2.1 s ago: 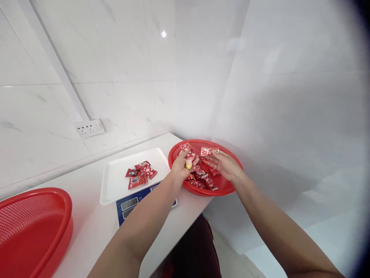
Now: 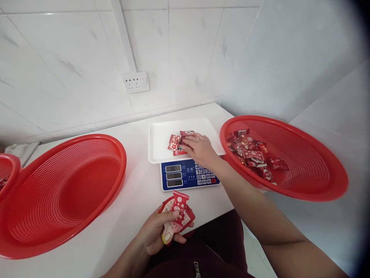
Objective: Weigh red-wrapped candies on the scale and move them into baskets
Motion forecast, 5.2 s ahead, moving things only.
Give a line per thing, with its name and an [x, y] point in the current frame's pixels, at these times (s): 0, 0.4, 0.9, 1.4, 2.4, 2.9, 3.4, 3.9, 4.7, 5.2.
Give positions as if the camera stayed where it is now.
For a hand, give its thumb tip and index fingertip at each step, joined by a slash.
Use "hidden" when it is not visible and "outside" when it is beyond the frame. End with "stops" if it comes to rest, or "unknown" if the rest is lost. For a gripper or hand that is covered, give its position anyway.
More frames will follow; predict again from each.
red polka-dot candy: [180, 204] [184, 205] [191, 211] [195, 215] [192, 213] [190, 211] stops
flat cream and red packet: [172, 222] [174, 221] [179, 224] [181, 226] [180, 224] [176, 225] [174, 224] [174, 226] stops
left hand: [180, 212]/[185, 207] [184, 214]/[189, 209] [191, 219]/[195, 211] [196, 225]/[198, 212] [190, 215]/[195, 207] [187, 215]/[193, 210] [184, 213]/[190, 210] [184, 215]/[190, 212] stops
right hand: [183, 145]/[181, 142] [199, 182]/[192, 171] [198, 220]/[187, 204] [199, 209]/[194, 205] [198, 202]/[196, 205] [187, 166]/[183, 156] [183, 162]/[182, 153] [165, 162]/[164, 154] [189, 150]/[188, 140] [186, 141]/[183, 133]

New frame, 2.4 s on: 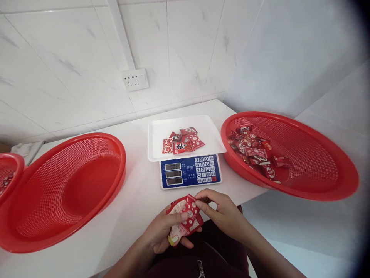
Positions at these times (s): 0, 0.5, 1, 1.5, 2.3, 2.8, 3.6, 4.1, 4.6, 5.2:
red polka-dot candy: [190, 211] [188, 209] [186, 208] [186, 209] [188, 209] [187, 210] [195, 210] [188, 210] [114, 204] [111, 206]
flat cream and red packet: [178, 222] [175, 223] [173, 222] [173, 223] [174, 224] [174, 226] [181, 224] [175, 223] [103, 222] [103, 224]
red candy with black lettering: [182, 147] [182, 147] [183, 149] [184, 148] [186, 148] [184, 148] [184, 148] [184, 148] [182, 148] [180, 137]
bunch of red-wrapped candies: [189, 138] [189, 138] [189, 138] [189, 138] [189, 138] [184, 135] [181, 136] stops
left hand: [189, 213]/[194, 205] [185, 213]/[192, 208] [183, 212]/[189, 208] [182, 213]/[189, 210] [185, 213]/[191, 210] [184, 215]/[191, 212] [192, 215]/[197, 207] [186, 214]/[190, 206] [113, 207]/[118, 197] [113, 212]/[113, 225]
right hand: [196, 200]/[195, 204] [186, 164]/[182, 153] [183, 160]/[181, 151] [164, 160]/[164, 152] [188, 148]/[188, 137] [185, 138]/[183, 130] [209, 211]/[199, 195] [199, 203]/[190, 194] [187, 153]/[179, 145] [177, 144]/[172, 136]

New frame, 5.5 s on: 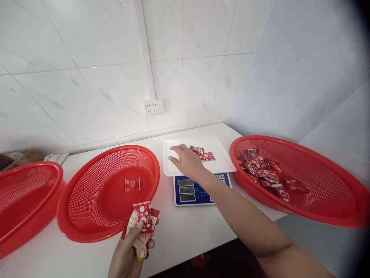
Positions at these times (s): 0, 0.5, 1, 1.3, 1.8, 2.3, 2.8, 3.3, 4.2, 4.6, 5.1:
red polka-dot candy: [143, 215] [145, 214] [146, 212] [148, 212] [144, 207] [145, 208] [129, 193] [210, 220] [193, 155] stops
flat cream and red packet: [136, 234] [138, 231] [140, 229] [141, 229] [138, 224] [138, 224] [124, 211] [194, 225] [186, 227] [202, 228] [210, 222]
red candy with white pattern: [181, 160] [177, 158] [176, 161] [174, 155] [112, 186] stops
bunch of red-wrapped candies: [202, 154] [202, 154] [202, 154] [202, 154] [191, 152] [182, 143] [126, 182] stops
left hand: [145, 218]/[148, 214] [146, 216]/[148, 212] [148, 215]/[149, 212] [148, 214]/[150, 210] [146, 211]/[146, 208] [148, 210]/[149, 207] [133, 198]/[134, 192] [208, 231]/[203, 221] [187, 223]/[186, 224] [208, 227]/[198, 219] [204, 227]/[203, 218]
right hand: [168, 159]/[169, 150] [177, 160]/[175, 157] [176, 165]/[174, 160] [174, 159]/[169, 153] [185, 155]/[187, 146] [175, 145]/[177, 145] [162, 161]/[157, 154] [209, 229]/[200, 221] [204, 163]/[200, 156] [205, 226]/[206, 230] [215, 226]/[207, 221]

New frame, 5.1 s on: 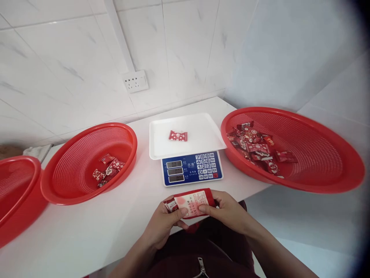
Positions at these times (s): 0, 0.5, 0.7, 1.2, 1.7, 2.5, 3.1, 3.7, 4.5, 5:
flat cream and red packet: [193, 203] [207, 142] [199, 130] [194, 132] stops
white and red wrapped candy: [171, 205] [168, 196] [167, 199] [168, 202] [181, 207] [181, 190] [183, 145] [182, 138] [186, 138] [186, 138]
left hand: [188, 208]/[189, 198] [179, 201]/[177, 189] [176, 203]/[177, 198] [178, 205]/[179, 198] [188, 212]/[186, 205] [172, 193]/[179, 192] [164, 191]/[167, 183] [166, 194]/[169, 189] [185, 198]/[186, 196] unknown
right hand: [199, 206]/[192, 201] [212, 149]/[206, 146] [204, 133]/[198, 127] [202, 140]/[192, 135] [186, 206]/[171, 200] [192, 188]/[189, 192] [196, 146]/[187, 145] [192, 146]/[180, 144] [247, 156]/[252, 135] [245, 148]/[243, 146]

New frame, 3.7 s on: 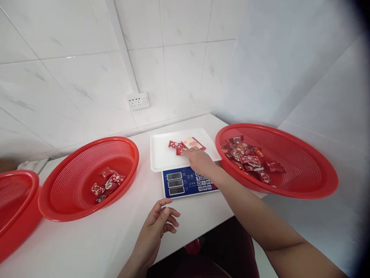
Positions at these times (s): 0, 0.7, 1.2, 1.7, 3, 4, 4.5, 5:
red polka-dot candy: hidden hidden hidden hidden [178, 226] [173, 161] [173, 155] [173, 155]
red candy with white label: hidden hidden hidden [249, 143] hidden [171, 223] [174, 224] [189, 237]
long dark red candy: hidden hidden hidden hidden hidden [172, 246] [174, 247] [187, 258]
left hand: [168, 205]/[171, 201] [187, 208]/[188, 207] unknown
right hand: [191, 158]/[180, 156] [241, 167]/[244, 148] [238, 160]/[237, 158] [254, 148]/[244, 139] [173, 228]/[163, 209] [180, 163]/[176, 160] [175, 196]/[168, 184] [189, 253]/[185, 240]

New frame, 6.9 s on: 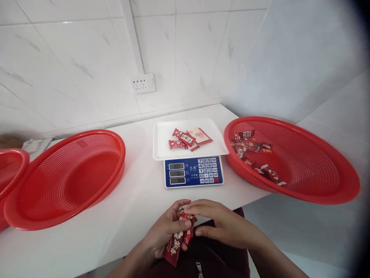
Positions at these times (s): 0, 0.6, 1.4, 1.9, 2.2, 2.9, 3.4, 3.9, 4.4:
red polka-dot candy: [176, 144] [176, 144] [176, 144] [169, 148] stops
red candy with white label: [186, 138] [186, 138] [186, 140] [180, 144] [181, 142] [188, 182] [174, 178] [178, 202] [184, 216]
long dark red candy: [175, 246] [177, 251] [170, 245] [171, 239] [167, 237] [176, 205] [190, 169] [190, 155] [190, 143]
bright red candy with colorful print: [188, 228] [195, 231] [184, 222] [185, 219] [179, 215] [178, 178] [162, 177] [168, 200] [174, 213]
left hand: [192, 220]/[189, 202] [196, 219]/[198, 209] [185, 210]/[189, 209] [186, 205]/[190, 205] [180, 203]/[185, 203] [175, 171]/[177, 172] [162, 173]/[163, 171] [169, 192]/[173, 191] [174, 204]/[181, 205]
right hand: [196, 236]/[181, 215] [199, 228]/[188, 225] [184, 143]/[182, 140] [181, 148]/[182, 143] [185, 143]/[178, 141] [193, 190]/[187, 178] [194, 174]/[187, 170] [178, 155]/[175, 147] [200, 156]/[191, 143]

